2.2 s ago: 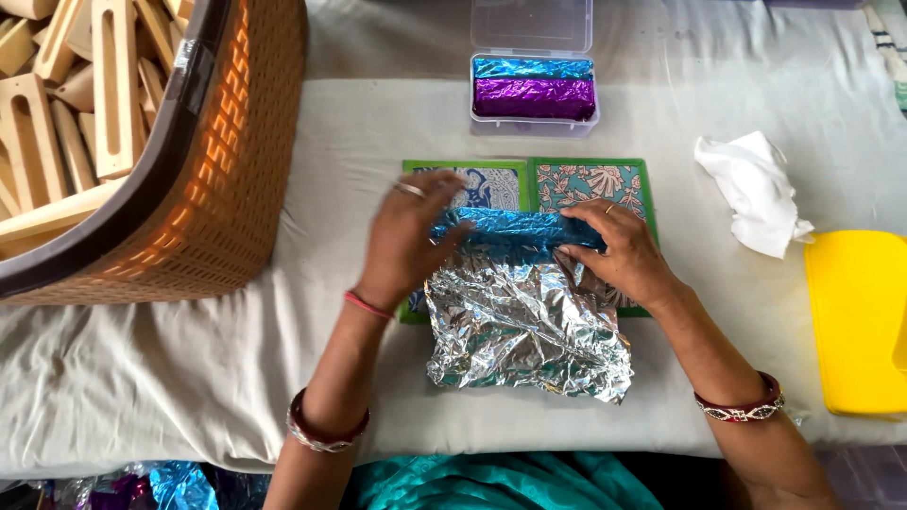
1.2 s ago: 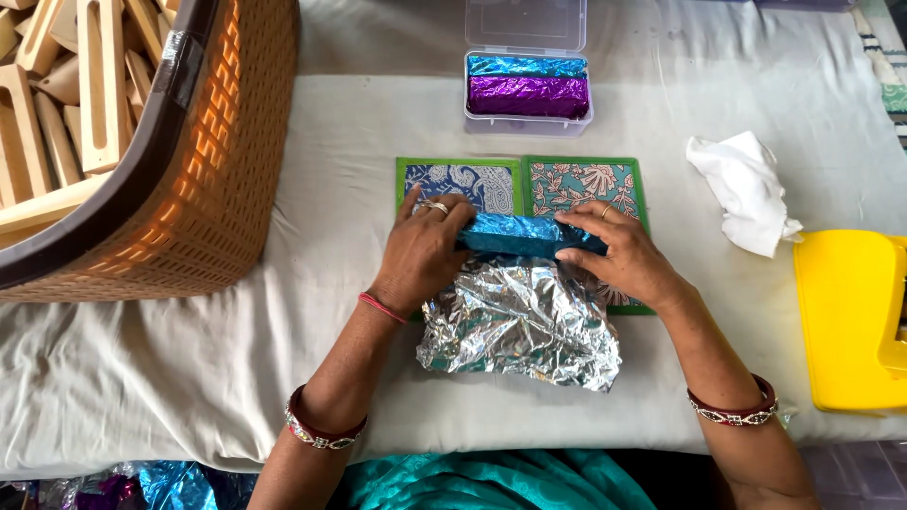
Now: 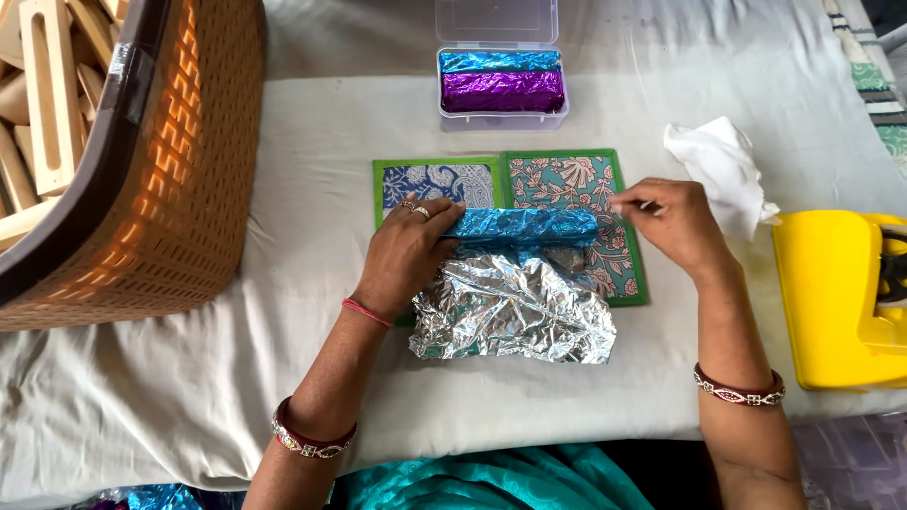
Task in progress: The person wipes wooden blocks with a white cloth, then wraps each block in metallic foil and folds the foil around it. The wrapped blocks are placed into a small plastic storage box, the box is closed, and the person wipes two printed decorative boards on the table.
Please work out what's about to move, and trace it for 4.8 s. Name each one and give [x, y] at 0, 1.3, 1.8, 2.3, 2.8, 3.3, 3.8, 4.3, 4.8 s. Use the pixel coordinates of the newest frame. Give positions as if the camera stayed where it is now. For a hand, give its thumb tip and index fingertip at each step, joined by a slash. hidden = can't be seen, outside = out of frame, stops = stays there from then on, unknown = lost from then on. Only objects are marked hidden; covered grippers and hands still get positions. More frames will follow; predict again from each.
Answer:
blue foil-wrapped block: [513, 227] [496, 224] [509, 222] [514, 223] [515, 223] [508, 233] [499, 235] [491, 235] [502, 242]
left hand: [455, 244]/[462, 204] [521, 383]/[530, 350] [461, 240]/[465, 206] [459, 243]/[464, 207] [458, 244]/[464, 209] [452, 252]/[466, 219] [450, 259]/[448, 212] [418, 213]/[419, 188] [464, 254]/[464, 226]
right hand: [619, 210]/[613, 197] [546, 239]/[542, 201] [562, 239]/[566, 179] [610, 273]/[610, 267] [524, 352]/[513, 333] [544, 236]/[546, 212] [542, 260]/[537, 218] [541, 257]/[538, 215] [536, 257]/[541, 210]

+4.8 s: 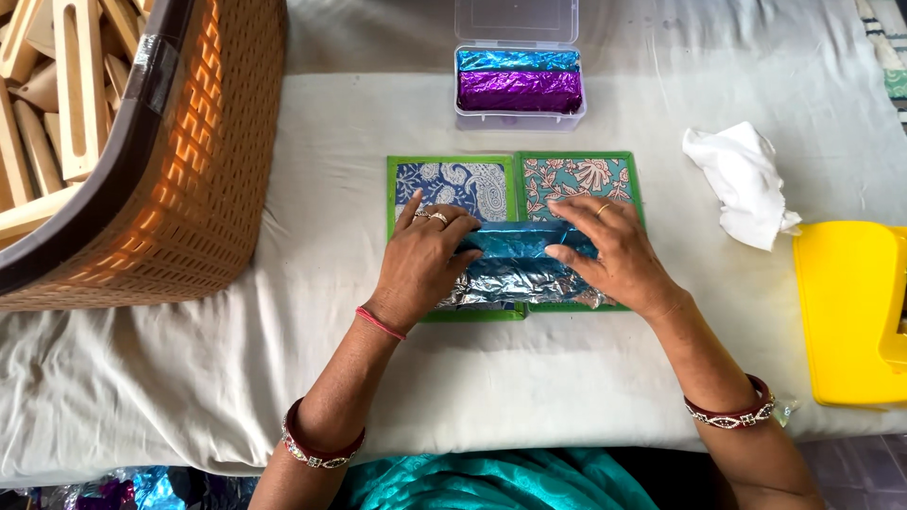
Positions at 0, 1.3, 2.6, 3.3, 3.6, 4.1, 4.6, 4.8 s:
left hand: [475, 253]/[476, 225] [417, 267]/[421, 278] [440, 252]/[443, 215] [503, 273]/[500, 215] [478, 269]/[490, 218] [463, 265]/[457, 231] [439, 234]/[447, 217] [449, 243]/[450, 231]
right hand: [547, 259]/[553, 211] [547, 262]/[550, 224] [546, 261]/[550, 219] [595, 222]/[592, 193] [561, 254]/[564, 228] [556, 267]/[549, 225] [559, 266]/[554, 227] [563, 266]/[557, 223]

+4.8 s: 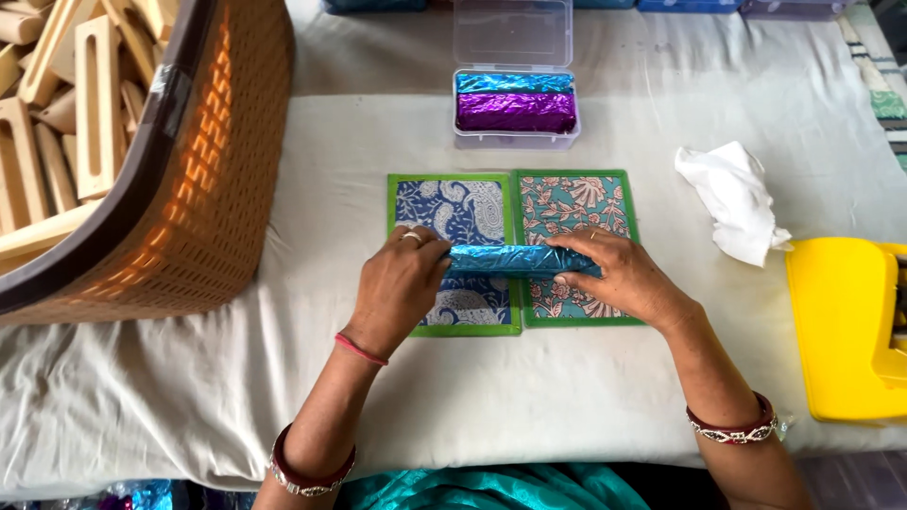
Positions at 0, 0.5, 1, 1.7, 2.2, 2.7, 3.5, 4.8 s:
blue foil-wrapped block: [519, 259] [519, 262] [513, 262] [503, 247] [505, 221] [511, 218] [520, 95] [520, 104]
left hand: [446, 260]/[446, 248] [432, 266]/[438, 251] [437, 262]/[434, 261] [433, 260]/[431, 247] [425, 233]/[433, 221] [440, 235]/[434, 214] [454, 96]/[459, 101] [461, 121]/[457, 125]
right hand: [557, 280]/[551, 238] [582, 271]/[589, 252] [582, 275]/[583, 266] [575, 264]/[578, 247] [575, 236]/[574, 223] [576, 231]/[581, 219] [581, 105]/[585, 97] [580, 114]/[586, 94]

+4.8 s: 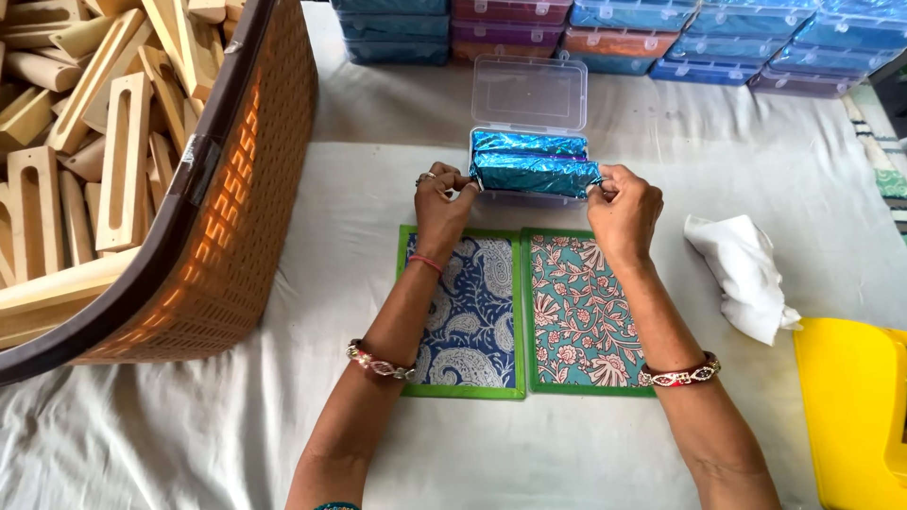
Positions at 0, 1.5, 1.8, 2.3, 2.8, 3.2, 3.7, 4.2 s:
left hand: [476, 186]/[472, 188] [475, 183]/[472, 166] [476, 182]/[474, 172] [474, 183]/[473, 174] [472, 186]/[472, 179] [470, 183]/[469, 172] [445, 185]/[455, 153] [451, 195]/[461, 149]
right hand: [592, 188]/[599, 170] [581, 198]/[577, 167] [579, 200]/[578, 174] [590, 209]/[575, 178] [588, 193]/[580, 177] [577, 193]/[551, 171] [467, 184]/[477, 155] [481, 193]/[478, 165]

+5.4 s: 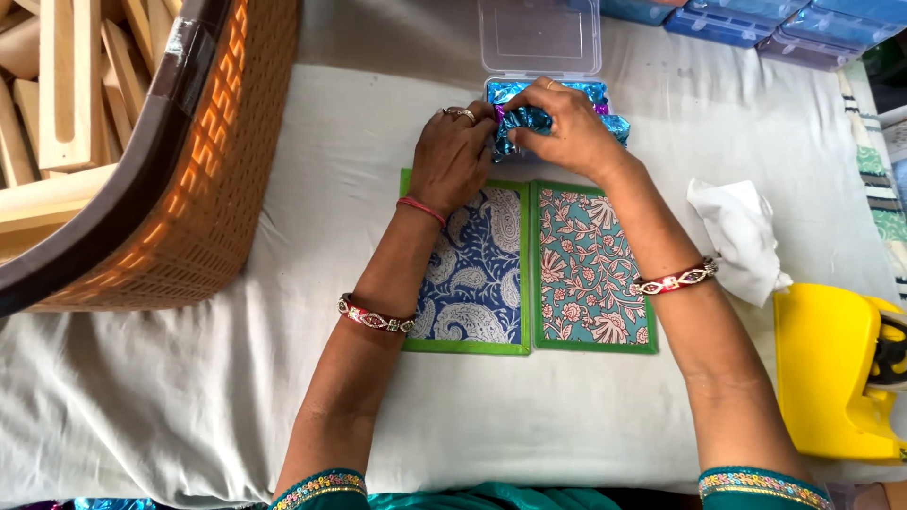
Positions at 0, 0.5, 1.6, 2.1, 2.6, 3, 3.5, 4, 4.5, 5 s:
blue foil-wrapped block: [561, 132] [565, 129] [568, 132] [564, 128] [559, 130] [558, 129] [552, 134] [560, 128] [560, 132] [536, 127]
left hand: [485, 141]/[492, 131] [507, 158]/[496, 132] [499, 141]/[498, 116] [514, 126]/[503, 120] [505, 125]/[489, 107] [508, 126]/[497, 117] [513, 129]/[487, 108] [480, 126]/[488, 106] [492, 129]/[487, 110] [501, 131]/[491, 109]
right hand: [509, 137]/[509, 109] [506, 142]/[507, 113] [511, 146]/[505, 120] [631, 119]/[627, 127] [619, 124]/[620, 135] [616, 129]/[612, 135] [608, 138]/[610, 143] [504, 139]/[525, 101] [502, 139]/[510, 121] [532, 97]/[534, 81]

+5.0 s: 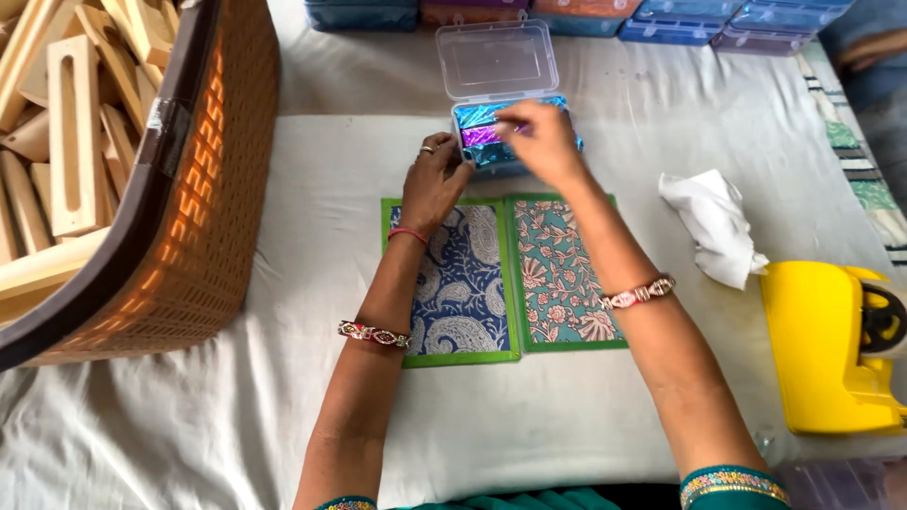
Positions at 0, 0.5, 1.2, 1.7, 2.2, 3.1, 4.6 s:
blue foil-wrapped block: [503, 154] [513, 154] [526, 155] stops
left hand: [471, 163]/[462, 143] [470, 154]/[455, 142] [466, 157]/[456, 139] [473, 143]/[460, 139] [468, 153]/[456, 142] [492, 160]/[491, 140] [473, 147]/[466, 138]
right hand: [495, 128]/[495, 113] [529, 165]/[511, 151] [602, 54]/[580, 67] [569, 156]/[585, 126] [570, 152]/[582, 130] [573, 153]/[574, 138] [591, 141]/[580, 130]

